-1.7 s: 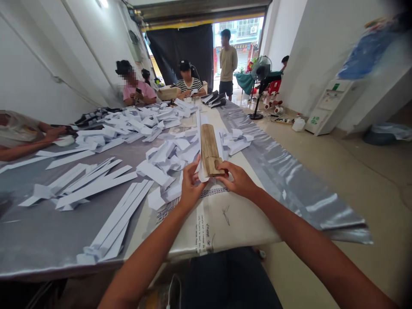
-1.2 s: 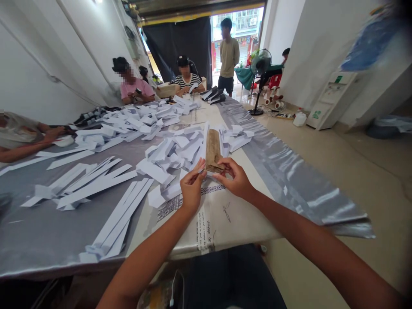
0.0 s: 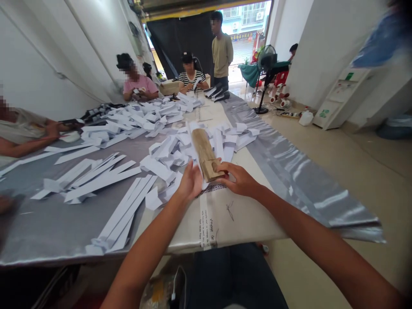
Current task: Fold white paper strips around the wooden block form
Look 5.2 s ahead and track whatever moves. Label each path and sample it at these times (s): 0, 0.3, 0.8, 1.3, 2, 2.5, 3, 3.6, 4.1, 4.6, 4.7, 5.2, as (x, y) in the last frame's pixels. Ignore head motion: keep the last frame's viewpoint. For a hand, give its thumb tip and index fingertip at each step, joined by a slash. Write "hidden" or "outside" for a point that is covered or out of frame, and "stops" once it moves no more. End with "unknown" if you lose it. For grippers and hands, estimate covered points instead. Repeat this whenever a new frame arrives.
wooden block form: (206, 154) (206, 159) (215, 148) (214, 152) (214, 151) (211, 149) (211, 149) (200, 158) (213, 165) (201, 160) (203, 160) (196, 162)
white paper strip: (194, 131) (196, 134) (205, 131) (202, 133) (199, 133) (203, 110) (202, 111) (184, 124) (204, 129) (193, 132) (194, 131) (181, 140)
left hand: (198, 160)/(215, 160) (206, 163)/(219, 164) (214, 176)/(212, 162) (211, 186)/(215, 170) (212, 181)/(215, 170) (210, 171)/(218, 167) (216, 173)/(218, 166) (211, 170)/(211, 164) (218, 176)/(222, 171) (204, 164)/(218, 165) (206, 165)/(220, 165) (196, 162)/(214, 158)
right hand: (219, 180)/(216, 173) (216, 184)/(214, 176) (218, 176)/(222, 166) (220, 180)/(223, 168) (218, 181)/(224, 169) (222, 178)/(216, 179) (222, 177)/(215, 178) (225, 171)/(220, 160) (229, 169)/(221, 150) (215, 185)/(220, 183) (214, 185)/(219, 184) (207, 195)/(214, 188)

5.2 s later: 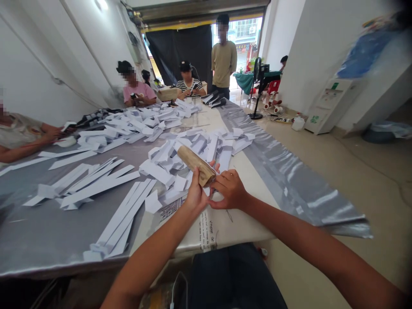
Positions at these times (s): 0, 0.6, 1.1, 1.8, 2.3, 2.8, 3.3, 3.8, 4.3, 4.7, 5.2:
wooden block form: (196, 165) (190, 164) (195, 161) (206, 162) (216, 150) (214, 153) (213, 155) (213, 156) (206, 163) (214, 185) (223, 194)
white paper strip: (182, 144) (167, 148) (177, 133) (200, 132) (205, 128) (202, 132) (200, 136) (199, 135) (196, 125) (210, 146) (228, 153)
left hand: (197, 165)/(213, 161) (193, 166)/(207, 160) (201, 165)/(212, 162) (204, 167)/(213, 168) (208, 181)/(204, 159) (207, 183)/(215, 172) (212, 184)/(216, 172) (211, 184)/(214, 170) (196, 163)/(205, 156) (218, 176)/(220, 171) (229, 184)/(232, 181)
right hand: (206, 197)/(213, 190) (209, 187)/(211, 186) (216, 183)/(217, 177) (214, 190)/(208, 184) (218, 181)/(222, 173) (216, 183)/(223, 174) (217, 182)/(223, 173) (215, 187)/(223, 176) (213, 192)/(214, 189) (228, 167)/(228, 164) (230, 159)/(223, 160)

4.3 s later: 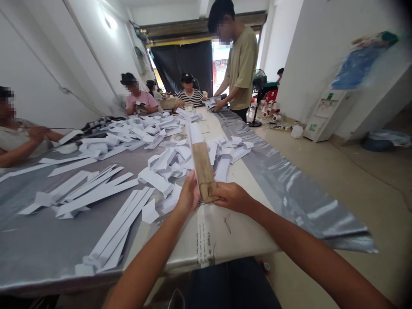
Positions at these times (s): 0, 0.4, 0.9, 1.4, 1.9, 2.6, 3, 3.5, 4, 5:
wooden block form: (204, 172) (212, 195) (221, 205) (223, 207) (224, 211) (213, 208) (213, 211) (205, 205) (212, 207) (202, 211)
white paper strip: (195, 135) (209, 155) (226, 162) (230, 170) (231, 172) (212, 178) (214, 182) (213, 199) (214, 182) (217, 198)
left hand: (194, 173)/(203, 165) (216, 185)/(219, 180) (227, 194)/(230, 190) (229, 196)/(231, 196) (230, 197)/(233, 197) (218, 187)/(226, 191) (217, 185)/(229, 194) (204, 179)/(220, 200) (210, 183)/(229, 203) (213, 191)/(221, 218)
right hand: (211, 202)/(212, 198) (226, 176)/(226, 173) (228, 168)/(222, 169) (222, 176)/(221, 173) (222, 177)/(221, 169) (221, 186)/(208, 177) (225, 181)/(219, 163) (215, 189)/(209, 172) (221, 177)/(212, 173) (227, 190)/(218, 174)

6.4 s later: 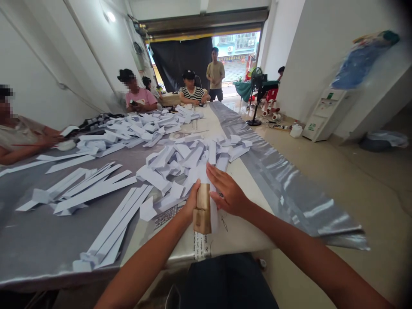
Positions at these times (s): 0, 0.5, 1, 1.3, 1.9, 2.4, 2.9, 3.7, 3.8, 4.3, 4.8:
wooden block form: (203, 206) (210, 200) (217, 193) (217, 192) (223, 185) (234, 187) (243, 188) (214, 198) (215, 198) (218, 194) (217, 198)
white paper strip: (205, 176) (196, 174) (203, 188) (205, 191) (213, 189) (229, 198) (231, 195) (202, 174) stops
left hand: (199, 179)/(213, 186) (198, 180)/(210, 178) (193, 174)/(198, 173) (192, 176)/(191, 169) (196, 174)/(196, 168) (213, 193)/(218, 188) (215, 195)/(218, 189) unknown
right hand: (210, 194)/(206, 170) (205, 194)/(207, 166) (214, 183)/(204, 169) (214, 182)/(204, 171) (219, 178)/(208, 172) unknown

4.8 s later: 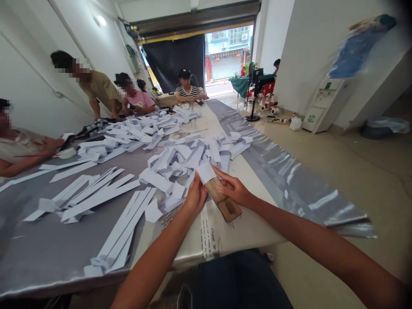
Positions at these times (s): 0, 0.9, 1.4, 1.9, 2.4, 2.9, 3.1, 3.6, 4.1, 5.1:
wooden block form: (221, 197) (222, 220) (229, 218) (230, 220) (225, 219) (224, 218) stops
white paper strip: (207, 173) (223, 190) (221, 195) (222, 197) (227, 190) (224, 189) (224, 188) (223, 190) (223, 190) (220, 187)
left hand: (197, 172)/(209, 172) (215, 181)/(234, 198) (215, 182)/(232, 195) (218, 184)/(234, 199) (219, 185)/(237, 197) (218, 185)/(234, 198) (217, 183)/(233, 196) (218, 184)/(233, 196) (219, 184)/(232, 194) (212, 182)/(230, 194)
right hand: (217, 188)/(210, 167) (225, 174)/(215, 178) (218, 180)/(211, 182) (218, 181)/(213, 184) (223, 177)/(218, 186) (217, 186)/(212, 183) (217, 183)/(211, 181) (218, 178)/(212, 181) (219, 180)/(217, 185) (221, 175)/(210, 181)

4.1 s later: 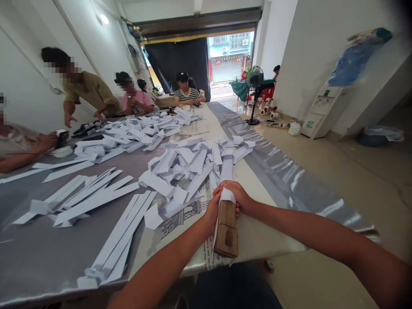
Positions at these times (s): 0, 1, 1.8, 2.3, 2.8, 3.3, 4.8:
wooden block form: (227, 224) (226, 224) (206, 222) (213, 215) (205, 218) (207, 219) (222, 213)
white paper strip: (227, 196) (225, 193) (216, 190) (216, 185) (218, 191) (218, 191) (212, 188)
left hand: (222, 189)/(236, 201) (216, 187)/(234, 200) (220, 190)/(227, 196) (217, 187)/(224, 190) (218, 188)/(228, 199) (220, 190)/(229, 199) (200, 182)/(224, 185)
right hand: (223, 185)/(221, 190) (226, 180)/(214, 186) (227, 188)/(222, 183) (227, 185)/(220, 178) (227, 189)/(223, 189) (226, 187)/(224, 190) (222, 234)/(225, 201)

